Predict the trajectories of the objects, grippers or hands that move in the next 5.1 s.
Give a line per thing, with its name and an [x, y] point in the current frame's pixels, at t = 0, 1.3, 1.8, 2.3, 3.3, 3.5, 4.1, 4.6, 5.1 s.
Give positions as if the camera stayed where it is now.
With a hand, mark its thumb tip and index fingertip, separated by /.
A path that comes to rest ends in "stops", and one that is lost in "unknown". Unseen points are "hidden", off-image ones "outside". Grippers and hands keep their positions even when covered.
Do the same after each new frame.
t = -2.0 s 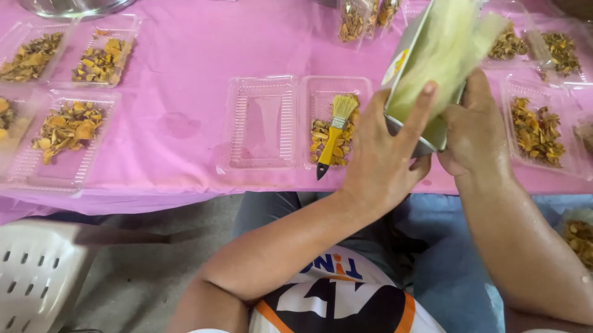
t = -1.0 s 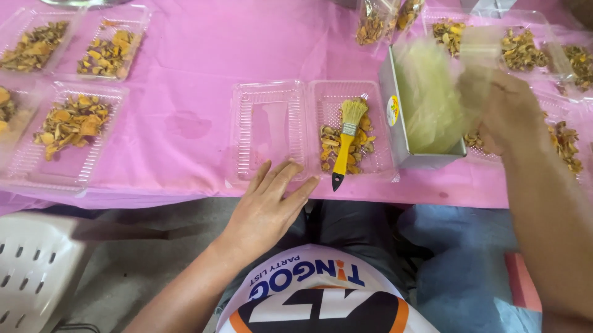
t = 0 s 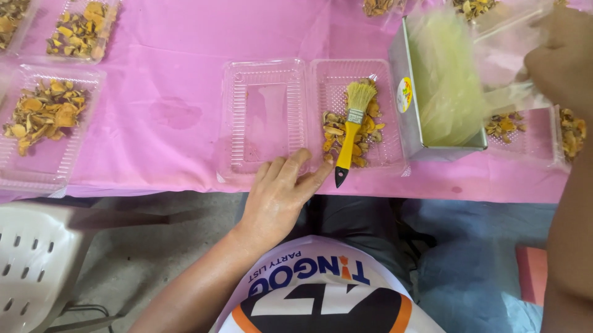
yellow-handled paintbrush: [351, 131] [351, 131] [351, 131] [351, 131] [351, 131] [351, 131] [351, 131] [346, 136] [399, 139]
left hand: [297, 172]/[327, 162] [306, 177]/[325, 161] [315, 177]/[330, 162] [307, 171]/[325, 160] [312, 171]/[331, 161] [309, 171]/[324, 163] [287, 178]/[314, 172] [297, 173]/[314, 169] [286, 174]/[311, 169]

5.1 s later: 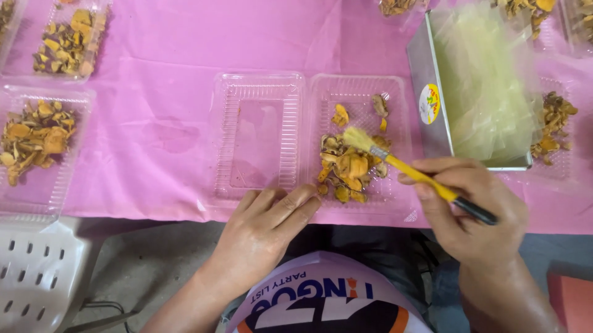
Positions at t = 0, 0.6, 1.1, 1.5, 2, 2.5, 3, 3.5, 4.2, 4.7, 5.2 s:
yellow-handled paintbrush: [412, 173] [403, 136] [389, 161] [410, 116] [421, 155] [431, 158] [387, 144] [451, 182] [453, 135] [492, 133] [443, 200]
dried orange root slice: hidden hidden hidden hidden hidden hidden [358, 182] [358, 182] [355, 195] [356, 139] [360, 140]
left hand: [285, 206]/[312, 201] [292, 206]/[319, 199] [307, 208]/[328, 201] [299, 204]/[324, 201] [292, 203]/[321, 200] [289, 202]/[319, 198] [284, 201]/[317, 198] [292, 201]/[315, 199] [335, 197]/[345, 191] [349, 134]/[356, 138] [347, 141]/[352, 138]
right hand: [417, 180]/[428, 178] [403, 153]/[409, 136] [393, 171]/[392, 150] [408, 122]/[421, 112] [418, 148]/[425, 145] [427, 150]/[434, 145] [391, 158]/[391, 136] [483, 198]/[501, 186] [456, 170]/[465, 151] [539, 156]/[529, 131] [489, 197]/[458, 189]

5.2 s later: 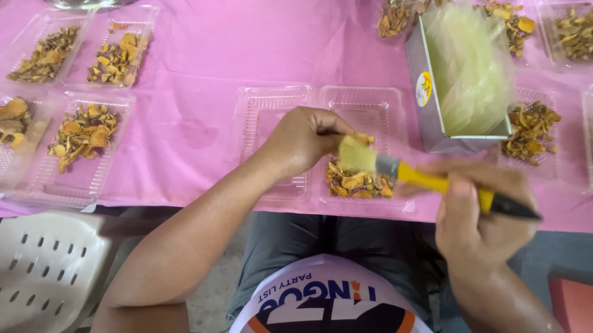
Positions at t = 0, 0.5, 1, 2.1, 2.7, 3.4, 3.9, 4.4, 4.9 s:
yellow-handled paintbrush: [428, 180] [506, 144] [537, 178] [454, 195] [485, 188] [493, 191] [487, 195] [446, 207] [447, 183]
dried orange root slice: [362, 140] [361, 123] hidden [351, 120] stops
dried orange root slice: hidden hidden hidden [365, 168] [356, 141] [345, 110] [345, 110] hidden hidden
dried orange root slice: hidden hidden hidden hidden hidden hidden hidden [360, 149] [373, 150]
left hand: [351, 140]/[355, 138] [347, 118]/[352, 123] [341, 129]/[338, 136] [362, 168]/[368, 172] [323, 96]/[328, 113] [327, 166]/[336, 180] [326, 160]/[339, 167] [357, 149]/[359, 146] [369, 146]/[373, 140]
right hand: [467, 177]/[443, 175] [574, 144]/[542, 139] outside/[565, 185] [504, 218]/[502, 201] [553, 197]/[534, 189] [570, 205]/[541, 195] [560, 206]/[527, 201] [492, 211]/[474, 202] [505, 170]/[493, 171]

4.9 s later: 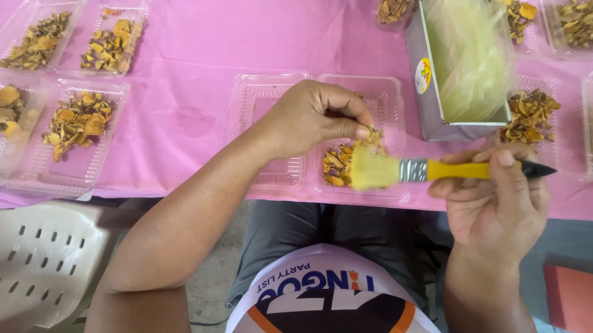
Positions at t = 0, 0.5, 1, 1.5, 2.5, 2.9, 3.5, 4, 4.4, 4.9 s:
yellow-handled paintbrush: [448, 170] [497, 178] [503, 181] [497, 182] [498, 169] [503, 184] [509, 190] [498, 194] [478, 183] [461, 170]
dried orange root slice: [372, 137] [357, 114] [343, 91] stops
dried orange root slice: hidden hidden hidden hidden [384, 150] [351, 98] [347, 105] stops
dried orange root slice: hidden hidden hidden hidden hidden hidden hidden hidden [359, 166] [376, 156]
left hand: [368, 134]/[373, 127] [337, 100]/[336, 110] [331, 167]/[346, 166] [333, 169]/[342, 180] [375, 148]/[381, 141] [343, 89]/[346, 101] [337, 154]/[336, 171] [346, 165]/[362, 170] [350, 164]/[357, 165] [368, 154]/[370, 153]
right hand: [507, 156]/[494, 158] [575, 181]/[543, 179] [581, 191]/[556, 184] [576, 189]/[538, 187] [562, 184]/[549, 178] [587, 194]/[543, 191] [578, 204]/[557, 204] [576, 209]/[537, 204] [544, 190]/[532, 184] [520, 169]/[512, 164]

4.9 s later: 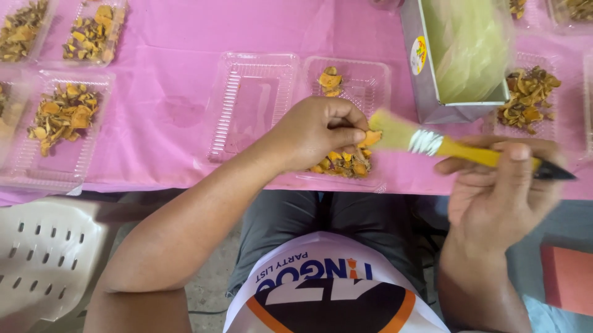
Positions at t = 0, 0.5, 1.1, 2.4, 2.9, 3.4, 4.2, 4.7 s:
yellow-handled paintbrush: [459, 151] [473, 145] [474, 165] [475, 175] [467, 176] [468, 176] [450, 179] [492, 178]
clear clamshell container of dried slices: [296, 117] [296, 117] [296, 117] [311, 127] stops
dried orange root slice: [371, 139] [362, 108] [343, 78] stops
left hand: [364, 138]/[366, 137] [353, 105]/[358, 108] [317, 116]/[324, 125] [341, 149]/[358, 152] [341, 147]/[360, 136] [348, 142]/[354, 149] [364, 121]/[370, 121] [357, 97]/[351, 107]
right hand: [519, 148]/[512, 143] [515, 162]/[514, 146] [522, 175]/[518, 168] [526, 184]/[516, 177] [517, 185]/[511, 178] [518, 184]/[510, 179] [502, 160]/[490, 163] [566, 183]/[551, 181]

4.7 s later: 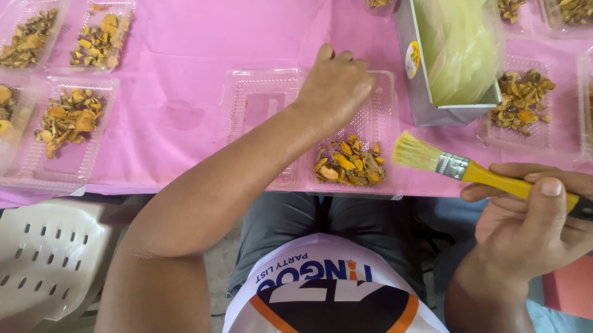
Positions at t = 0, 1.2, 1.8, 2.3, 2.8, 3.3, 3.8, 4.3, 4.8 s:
yellow-handled paintbrush: [484, 176] [494, 176] [442, 194] [454, 170] [476, 173] [499, 182] [493, 182] [495, 179] [499, 182]
dried orange root slice: hidden hidden [368, 126] [364, 139] [355, 85] stops
left hand: [353, 98]/[347, 108] [360, 155]/[368, 157] [364, 128]/[358, 142] [361, 141]/[360, 150] [345, 91]/[346, 95] [343, 104]/[344, 113] [349, 161]/[357, 167] [347, 166]/[359, 172] [356, 169]/[355, 165]
right hand: [555, 179]/[541, 179] [569, 187]/[528, 181] [492, 197]/[478, 194] [508, 178]/[499, 167] [543, 171]/[532, 170] [577, 192]/[535, 188] [570, 193]/[528, 187] [574, 191]/[533, 188] [566, 183]/[551, 187]

